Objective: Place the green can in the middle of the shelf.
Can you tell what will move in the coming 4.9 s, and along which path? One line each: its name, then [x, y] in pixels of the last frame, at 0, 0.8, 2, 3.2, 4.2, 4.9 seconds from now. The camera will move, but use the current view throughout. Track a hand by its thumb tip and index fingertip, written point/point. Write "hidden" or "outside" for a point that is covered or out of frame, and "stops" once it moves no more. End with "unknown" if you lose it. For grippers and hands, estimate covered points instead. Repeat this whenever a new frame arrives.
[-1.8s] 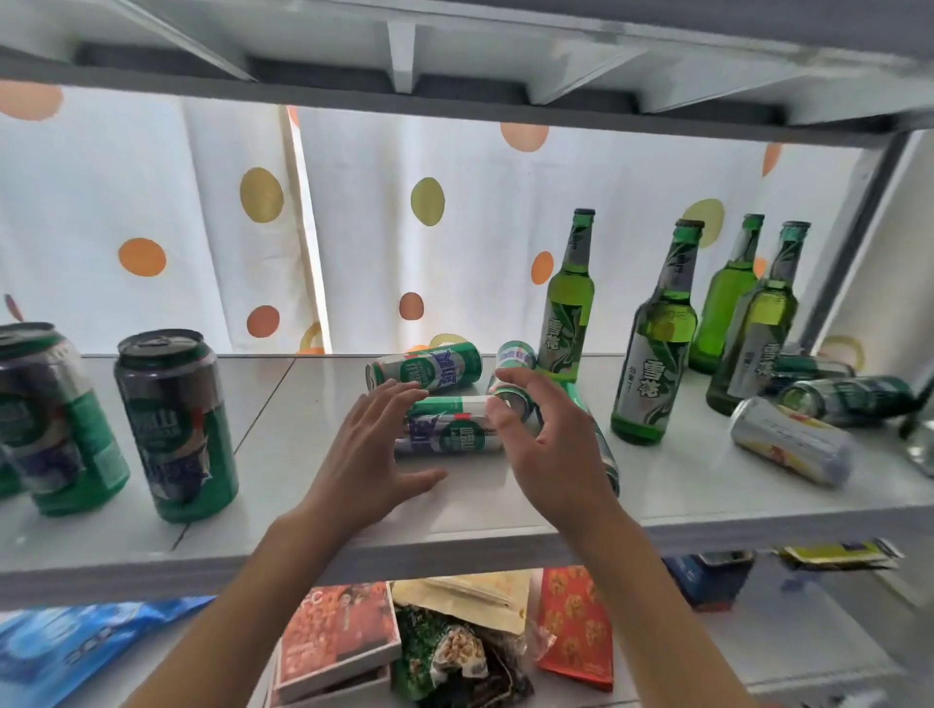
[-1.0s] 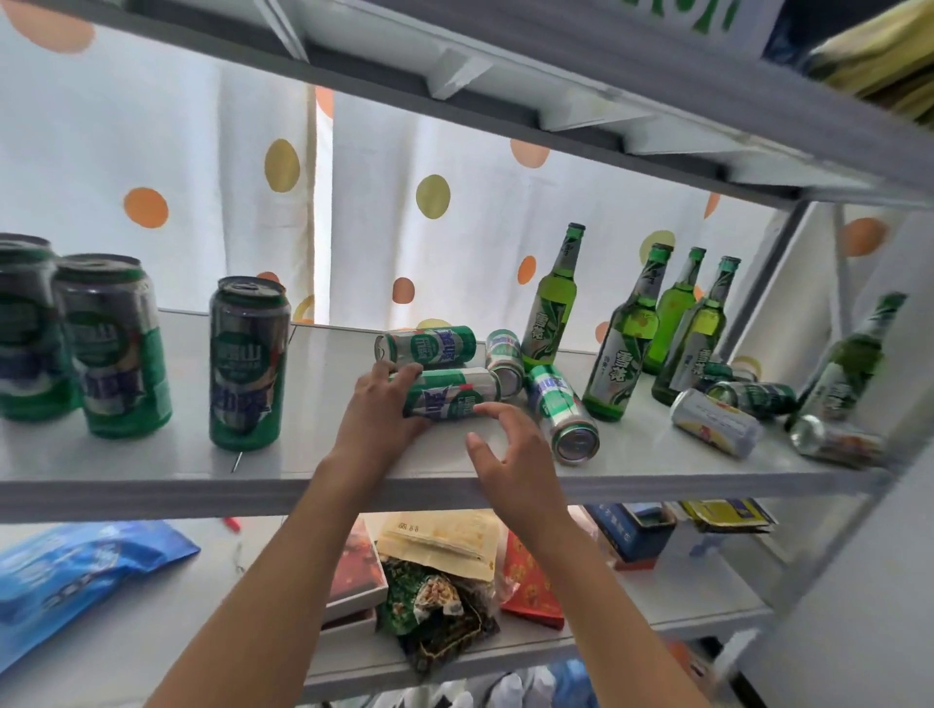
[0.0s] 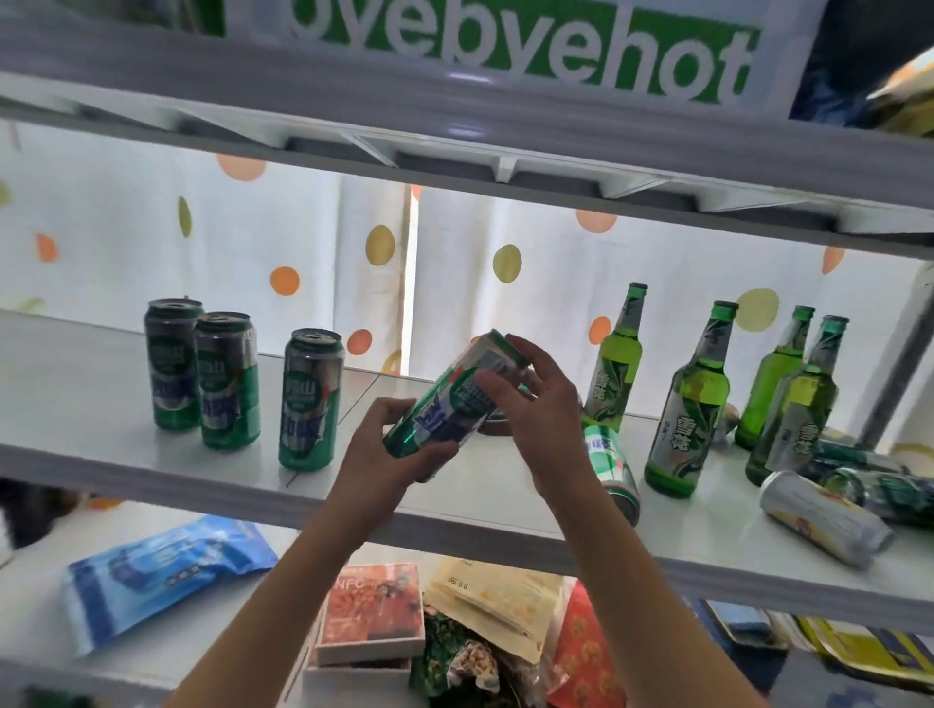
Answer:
tall green beer can: [455, 397] [384, 418] [401, 417] stops
tall green beer can: [610, 472] [610, 472] [615, 459] [587, 433] [468, 419] [448, 432]
left hand: [453, 449]/[422, 410] [328, 465]/[328, 416] [671, 480]/[607, 442] [628, 375]/[576, 356] [475, 338]/[478, 341] [476, 382]/[486, 357]
right hand: [484, 372]/[503, 338] [382, 395]/[385, 351] [714, 466]/[693, 416] [616, 445]/[624, 413] [451, 461]/[480, 398] [434, 462]/[465, 400]

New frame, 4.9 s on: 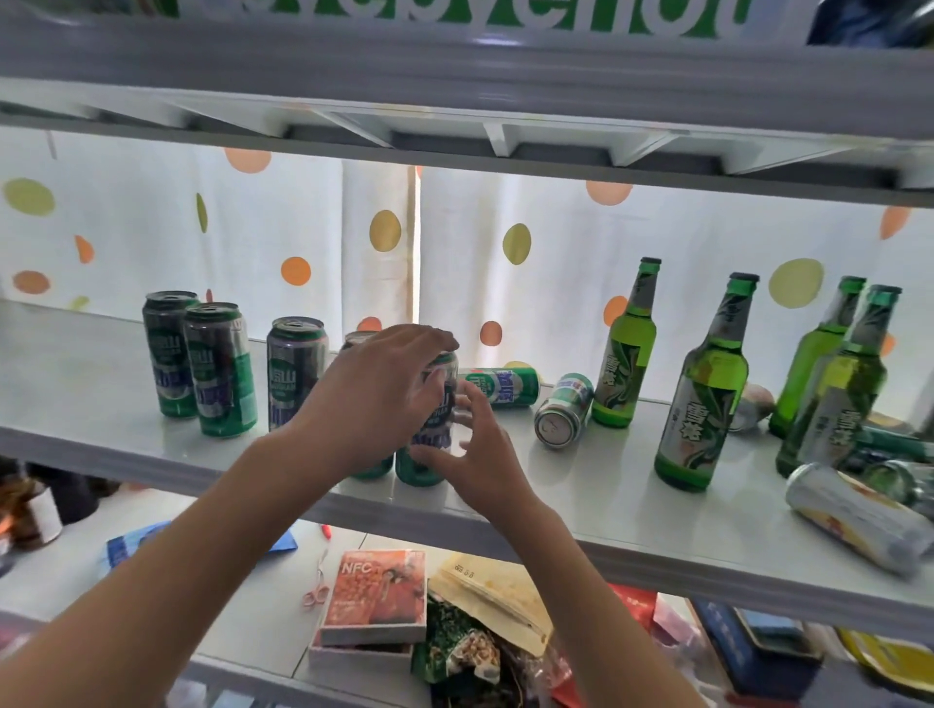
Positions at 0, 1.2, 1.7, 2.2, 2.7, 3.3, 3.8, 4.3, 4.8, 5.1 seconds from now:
tall green beer can: [563, 410] [574, 401] [584, 423] [582, 404] [574, 423] [510, 426] [490, 426] [502, 421] stops
left hand: [441, 368]/[456, 341] [586, 414]/[535, 426] [594, 437]/[550, 408] [590, 368]/[586, 333] [574, 400]/[601, 348] [471, 383]/[528, 338] [459, 396]/[512, 359] [514, 360]/[539, 334] [527, 342]/[526, 328] [522, 344]/[517, 351]
right hand: [414, 451]/[450, 387] [626, 455]/[629, 421] [630, 453]/[636, 422] [625, 429]/[621, 410] [560, 483]/[545, 421] [486, 471]/[498, 426] [467, 464]/[477, 427] [534, 414]/[527, 372] [474, 397]/[469, 365] [477, 404]/[479, 388]

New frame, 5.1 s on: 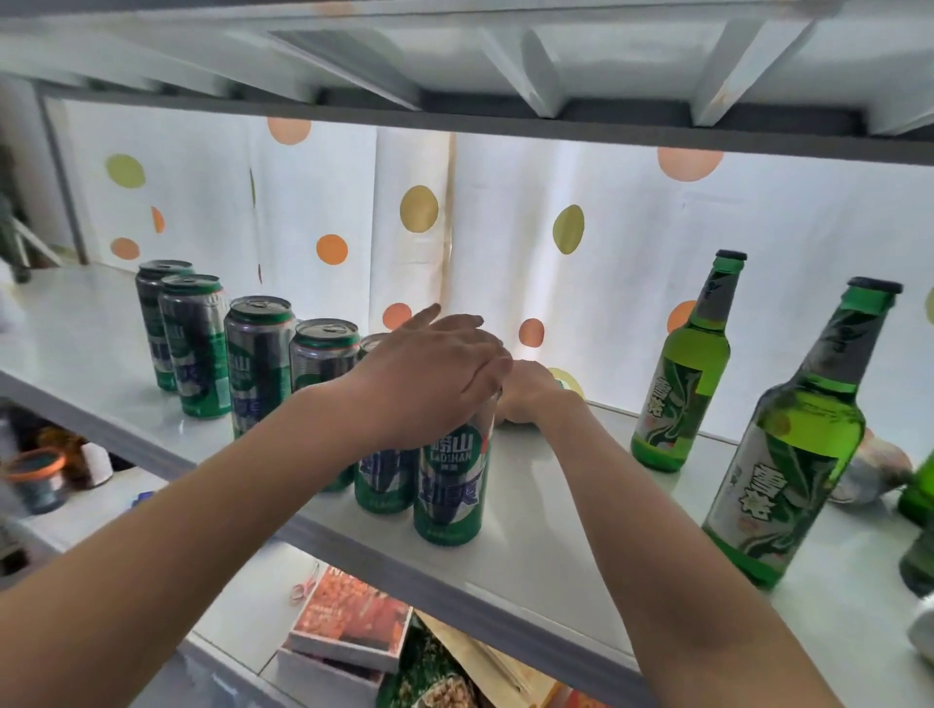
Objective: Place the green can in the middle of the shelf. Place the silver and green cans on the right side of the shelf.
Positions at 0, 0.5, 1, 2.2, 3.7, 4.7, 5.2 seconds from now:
tall green beer can: [508, 397] [516, 383] [570, 422] [552, 489] stops
short silver beer can: outside outside outside outside outside outside [820, 587]
left hand: [507, 355]/[513, 361] [518, 350]/[518, 287] [527, 350]/[546, 287] [612, 448]/[652, 379] outside outside [846, 677]/[788, 552]
right hand: [487, 415]/[492, 397] [492, 410]/[514, 376] [535, 423]/[596, 388] [544, 476]/[616, 424] outside outside [891, 573]/[901, 498]

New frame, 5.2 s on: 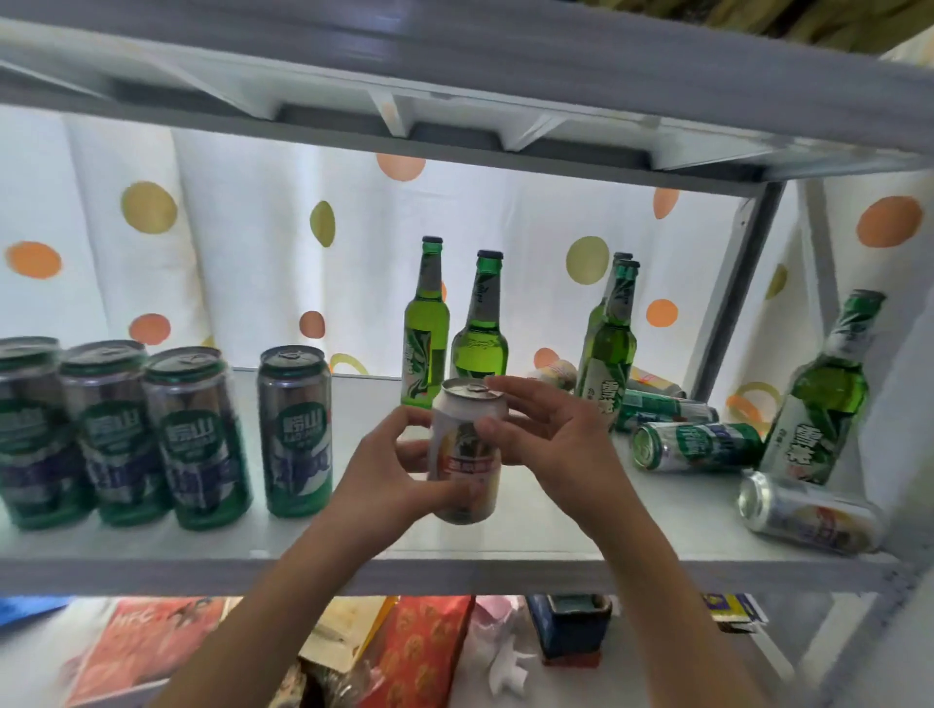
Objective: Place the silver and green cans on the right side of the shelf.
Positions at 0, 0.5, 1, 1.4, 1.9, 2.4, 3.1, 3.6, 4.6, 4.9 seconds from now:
short silver beer can: [466, 451] [387, 446] [386, 465] stops
short silver beer can: [810, 514] [810, 514] [810, 514] [810, 514] [810, 514] [820, 517] [822, 513] [691, 441] [456, 470] [460, 470]
left hand: [475, 497]/[448, 436] [364, 478]/[350, 406] [340, 496]/[337, 423] [439, 490]/[444, 416] [702, 515]/[711, 452] [794, 541]/[802, 461] [813, 557]/[784, 485] [702, 502]/[657, 435] [430, 532]/[437, 469] [455, 519]/[464, 469]
right hand: [483, 426]/[486, 381] [389, 429]/[400, 395] [382, 453]/[392, 428] [474, 437]/[472, 393] [798, 509]/[782, 461] outside [894, 541]/[932, 507] [714, 435]/[753, 410] [446, 471]/[467, 433] [477, 456]/[489, 419]

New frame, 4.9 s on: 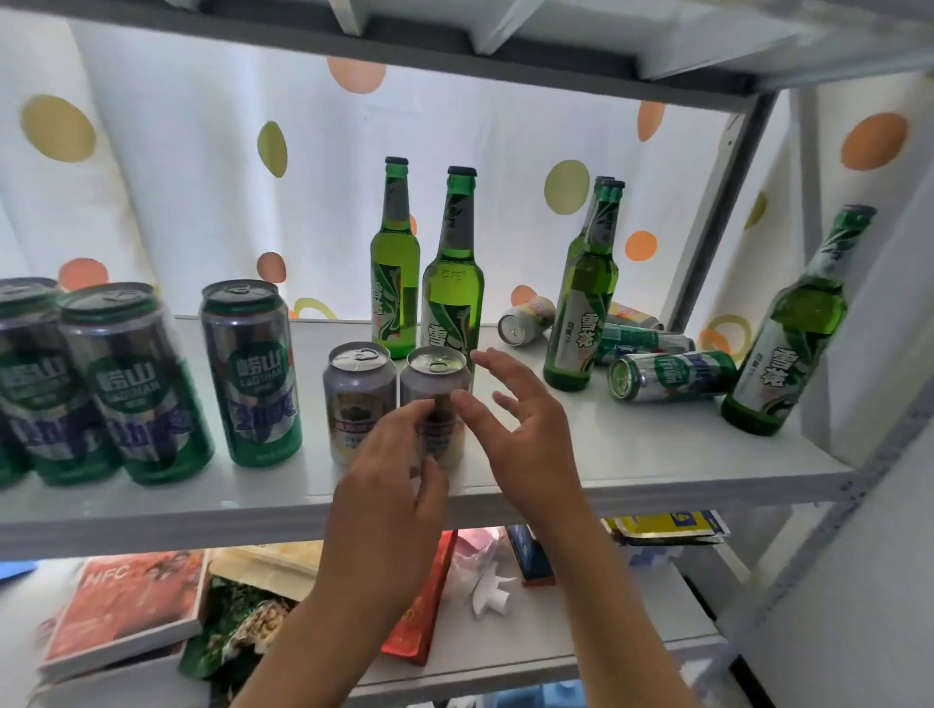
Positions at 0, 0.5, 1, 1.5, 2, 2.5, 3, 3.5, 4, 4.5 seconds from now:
tall green beer can: [673, 375] [673, 375] [683, 373] [686, 369] [684, 356] [600, 346] [519, 377] [550, 361] stops
left hand: [435, 457]/[442, 405] [645, 413]/[651, 388] [665, 395]/[628, 339] [673, 390]/[641, 339] [701, 332]/[698, 282] [598, 289]/[619, 247] [499, 289]/[532, 273] [571, 322]/[602, 289] [603, 392]/[616, 354] [614, 371]/[621, 336]
right hand: [455, 392]/[466, 353] [714, 408]/[719, 383] [746, 395]/[741, 385] [716, 398]/[709, 386] [630, 408]/[672, 329] [551, 387]/[565, 334] [482, 410]/[512, 360] [499, 415]/[536, 345] [641, 371]/[642, 329] [642, 374]/[631, 329]

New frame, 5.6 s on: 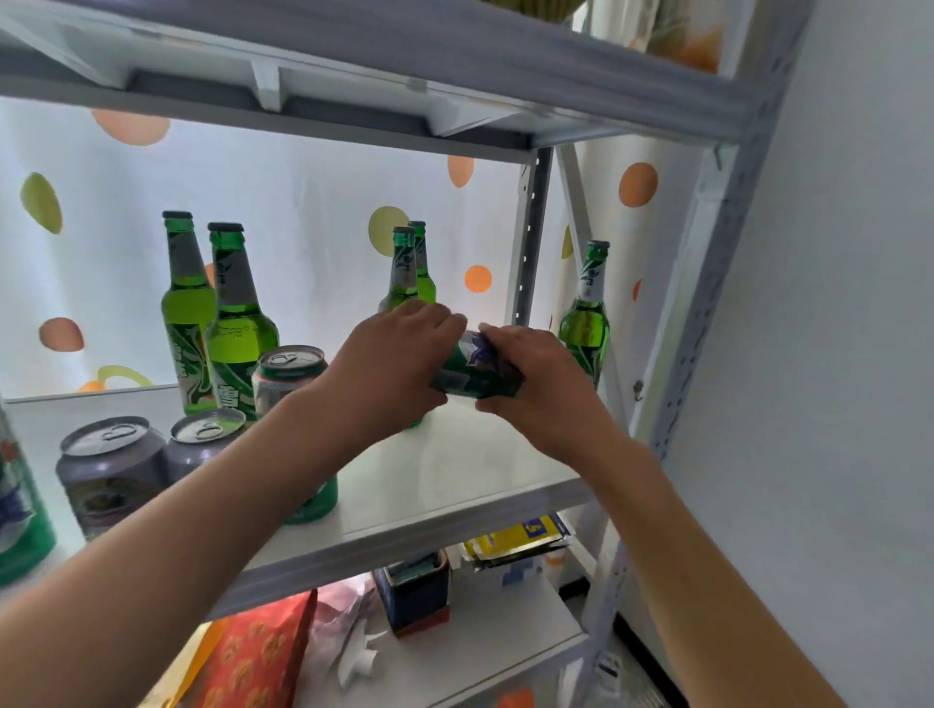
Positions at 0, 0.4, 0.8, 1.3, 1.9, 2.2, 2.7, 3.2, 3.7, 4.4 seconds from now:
tall green beer can: [470, 365] [489, 354] [478, 360] [414, 383] [368, 423] [368, 431] stops
short silver beer can: [456, 346] [456, 346] [456, 346] [456, 346] [456, 346] [456, 346] [456, 346] [457, 350] [465, 351] [406, 356]
left hand: [444, 387]/[457, 321] [471, 399]/[445, 346] [477, 431]/[436, 364] [382, 333]/[394, 321] [345, 327]/[353, 317] [365, 321]/[382, 317] [425, 320]/[432, 313] [439, 340]/[460, 313] [435, 360]/[440, 339] [436, 362]/[459, 294]
right hand: [477, 405]/[485, 327] [496, 388]/[547, 299] [491, 308]/[523, 307] [407, 362]/[457, 292] [357, 408]/[380, 329] [424, 359]/[425, 315] [464, 354]/[482, 333] [464, 372]/[477, 348] [468, 338]/[480, 323] [446, 334]/[476, 272]

